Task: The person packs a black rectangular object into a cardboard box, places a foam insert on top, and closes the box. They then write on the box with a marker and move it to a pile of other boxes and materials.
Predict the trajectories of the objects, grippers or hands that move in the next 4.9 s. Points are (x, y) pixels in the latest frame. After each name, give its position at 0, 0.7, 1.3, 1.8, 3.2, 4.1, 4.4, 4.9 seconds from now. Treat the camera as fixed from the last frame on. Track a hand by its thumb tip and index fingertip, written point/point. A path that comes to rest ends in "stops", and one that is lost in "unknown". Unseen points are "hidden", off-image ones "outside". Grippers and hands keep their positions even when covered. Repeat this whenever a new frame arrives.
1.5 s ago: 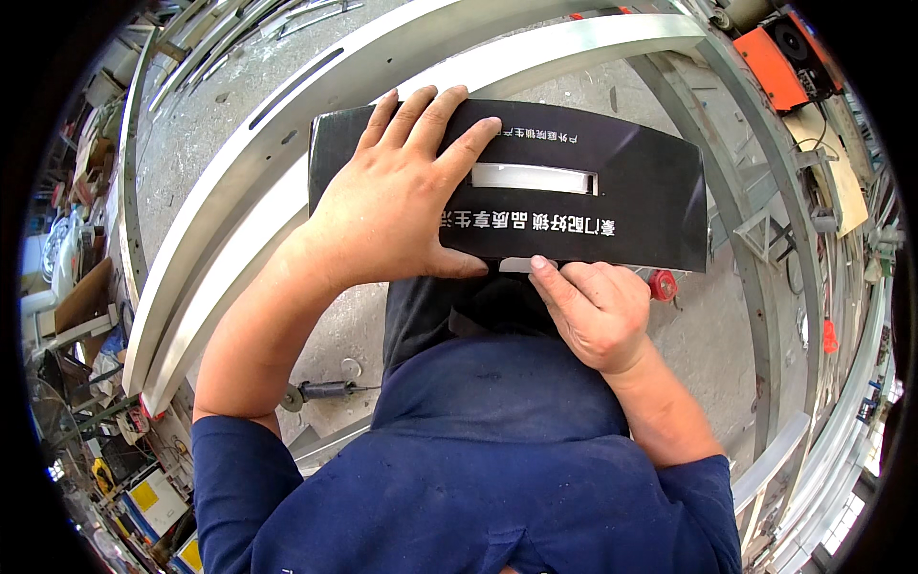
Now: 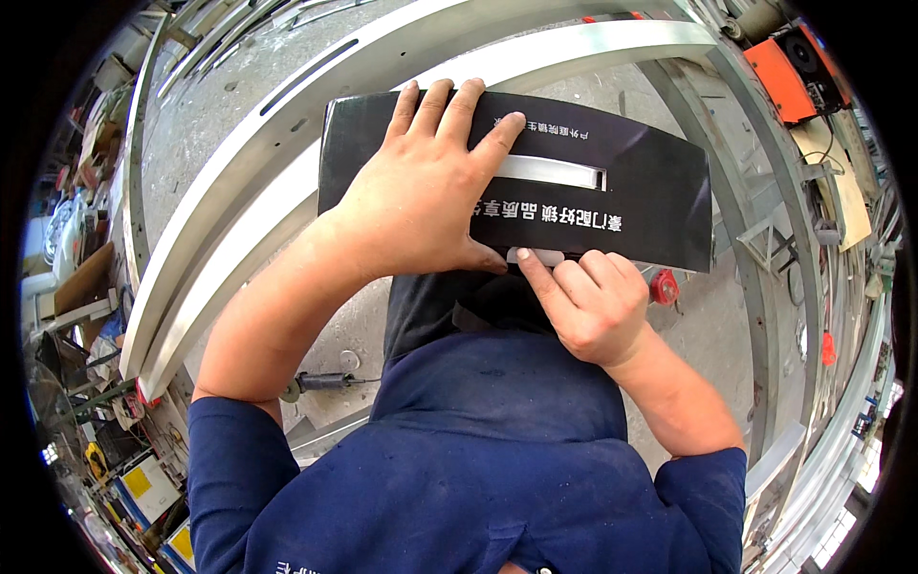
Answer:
black and white cardboard lock box: (516, 182) (513, 177) (509, 175) (508, 176) (507, 186) (505, 174) (485, 171) (526, 164)
left hand: (487, 238)/(520, 111) (492, 240)/(517, 115) (497, 234)/(515, 113) (509, 235)/(516, 114) (511, 237)/(513, 125) (499, 194)/(517, 145) (348, 177)/(336, 138) (359, 174)/(357, 143)
right hand: (552, 287)/(532, 254) (560, 268)/(552, 248) (560, 266)/(555, 242) (567, 270)/(556, 242) (555, 270)/(546, 244) (550, 249)/(548, 150) (529, 244)/(469, 174) (537, 232)/(495, 145)

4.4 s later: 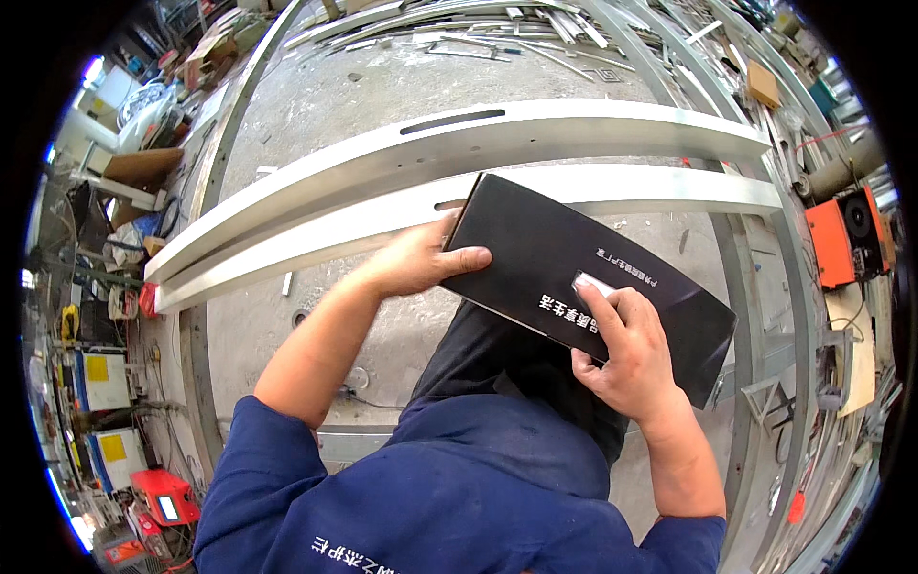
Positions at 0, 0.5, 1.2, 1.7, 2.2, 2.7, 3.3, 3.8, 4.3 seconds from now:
black and white cardboard lock box: (585, 284) (610, 287) (574, 231) (429, 255) (98, 175) (72, 238) (75, 285) (75, 373) (67, 437)
left hand: (486, 242)/(477, 200) (484, 239)/(484, 209) (486, 260)/(448, 209) (351, 374)/(363, 359) (156, 462)/(174, 468) (174, 514)/(191, 527) (225, 501)/(244, 512) (156, 488)/(170, 493) (113, 489)/(120, 492)
right hand: (590, 348)/(578, 284) (600, 341)/(600, 269) (605, 311)/(617, 297) (506, 250)/(517, 250) (94, 153)/(105, 155) (71, 217)/(76, 220) (70, 270)/(76, 269) (64, 367)/(66, 355) (60, 430)/(61, 426)

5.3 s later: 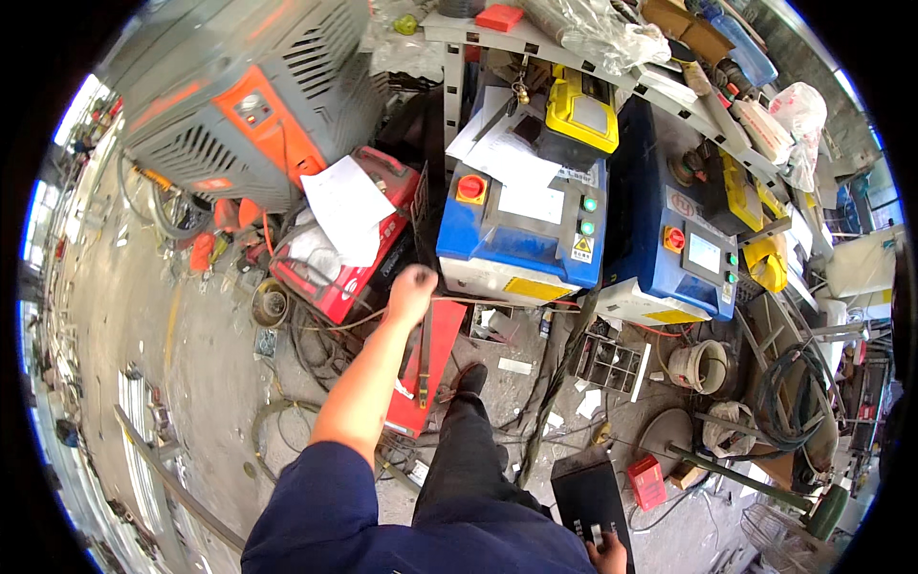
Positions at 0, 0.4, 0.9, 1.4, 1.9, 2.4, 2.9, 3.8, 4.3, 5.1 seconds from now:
black and white cardboard lock box: (590, 509) (564, 496) (562, 492) (574, 496) (560, 491) (577, 486) (530, 512) (391, 509) (377, 491) (409, 541)
left hand: (432, 278)/(428, 277) (486, 196)/(478, 202) (431, 434)/(423, 429) (465, 443)/(448, 442) (470, 490)/(459, 481) (462, 554)/(449, 556) outside (387, 542)/(397, 538) (334, 538)/(333, 532) (398, 570)/(398, 561)
right hand: (585, 548)/(600, 540) (566, 539)/(570, 535) (565, 538)/(570, 532) (567, 532)/(578, 526) (561, 526)/(567, 522) (558, 506)/(569, 498) (523, 528)/(534, 516) (393, 524)/(396, 514) (378, 498)/(377, 491) (372, 554)/(369, 549)

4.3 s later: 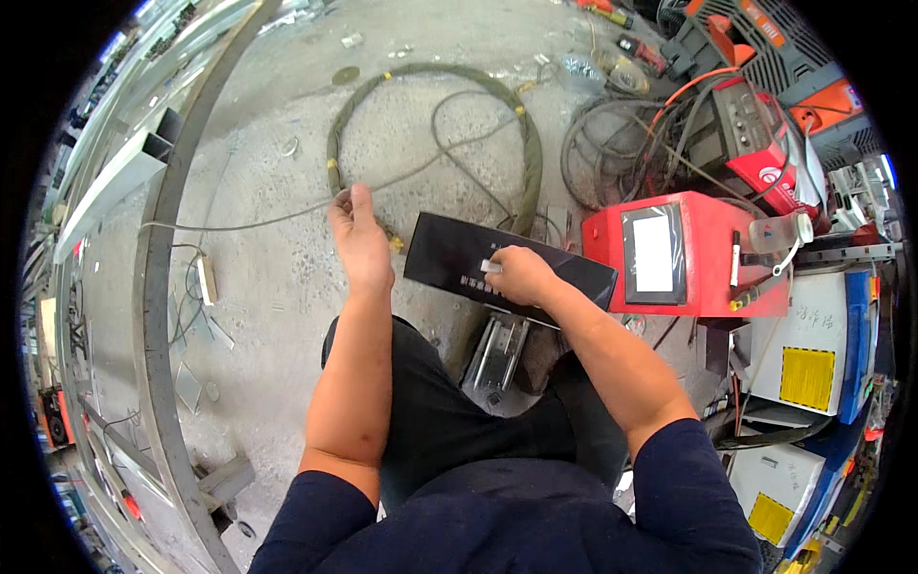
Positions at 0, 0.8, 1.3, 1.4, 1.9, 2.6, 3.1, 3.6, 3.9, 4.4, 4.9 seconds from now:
black and white cardboard lock box: (505, 270) (435, 392) (452, 382) (443, 363) (432, 361) (433, 383) stops
white marker pen: (734, 264) (734, 264) (734, 264) (734, 264) (729, 225) (419, 304) (455, 281) (429, 322) (406, 354) (422, 341) (432, 330)
black marker cap: (736, 238) (736, 238) (736, 238) (736, 238) (731, 213) (360, 335) (302, 332) (258, 366) stops
left hand: (350, 190)/(353, 192) (303, 390)/(322, 378) (381, 369)/(332, 318) (377, 368)/(330, 323) (361, 347)/(333, 309) (384, 344)/(350, 325) (322, 339)/(298, 349) (272, 350)/(284, 363) stops
right hand: (490, 278)/(499, 271) (374, 312)/(377, 297) (359, 281)/(360, 261) (438, 226)/(444, 199) (730, 234)/(734, 221) (396, 297)/(377, 315) (467, 266)/(436, 268) (386, 336)/(379, 326) (376, 363)/(371, 355) (391, 350)/(383, 346) (400, 343)/(396, 338)

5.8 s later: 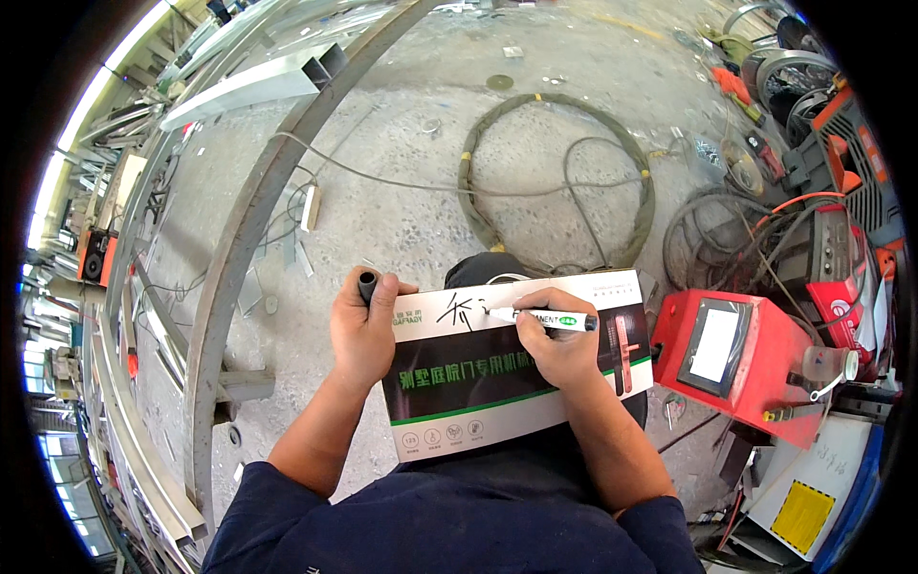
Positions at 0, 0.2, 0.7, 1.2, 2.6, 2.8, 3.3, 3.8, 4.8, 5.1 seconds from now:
white marker pen: (548, 319) (547, 314) (552, 311) (564, 318) (608, 313) (611, 311) (619, 302) (617, 306) (640, 295) (629, 300)
left hand: (388, 275)/(393, 294) (389, 275)/(392, 294) (391, 275)/(393, 292) (390, 275)/(393, 292) (378, 276)/(378, 293) stops
right hand: (520, 319)/(518, 311) (524, 309)/(522, 301) (528, 307)/(526, 301) (538, 311)/(537, 308) (586, 306)/(584, 303) (590, 303)/(588, 300) (598, 296)/(595, 289) (597, 301)/(595, 295) (619, 290)/(614, 286) (612, 296)/(607, 292)

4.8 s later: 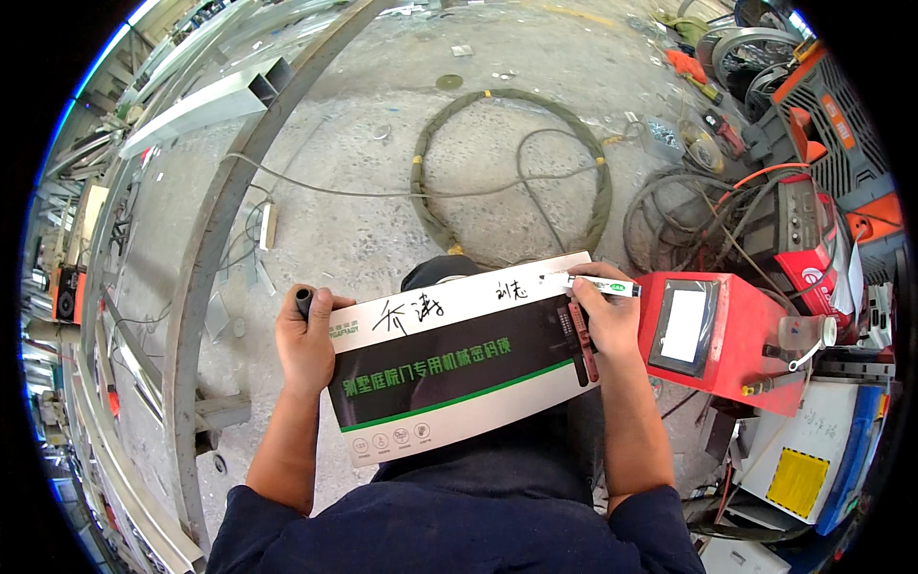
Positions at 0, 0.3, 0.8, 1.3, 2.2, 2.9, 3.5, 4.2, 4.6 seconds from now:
black and white cardboard lock box: (462, 360) (463, 361) (463, 361) (463, 360) (475, 358) (464, 374) (477, 372) (475, 353) (477, 359)
white marker pen: (597, 286) (587, 291) (594, 291) (596, 295) (606, 261) (411, 305) (400, 331) (705, 304) (752, 354)
black marker cap: (303, 298) (302, 299) (303, 298) (303, 297) (333, 306) (355, 307) (349, 325) (692, 267) hidden
left hand: (325, 289)/(326, 306) (321, 289)/(326, 307) (321, 287)/(329, 305) (322, 288)/(330, 304) (350, 299)/(341, 294) (360, 316)/(355, 297) (350, 328)/(354, 306) (354, 310)/(349, 309) (347, 309)/(344, 311)
right hand: (574, 283)/(569, 278) (569, 288)/(563, 285) (574, 286)/(569, 283) (578, 289)/(572, 287) (597, 258)/(590, 250) (396, 313)/(401, 299) (398, 345)/(386, 323) (707, 326)/(709, 316) (748, 350)/(752, 361)

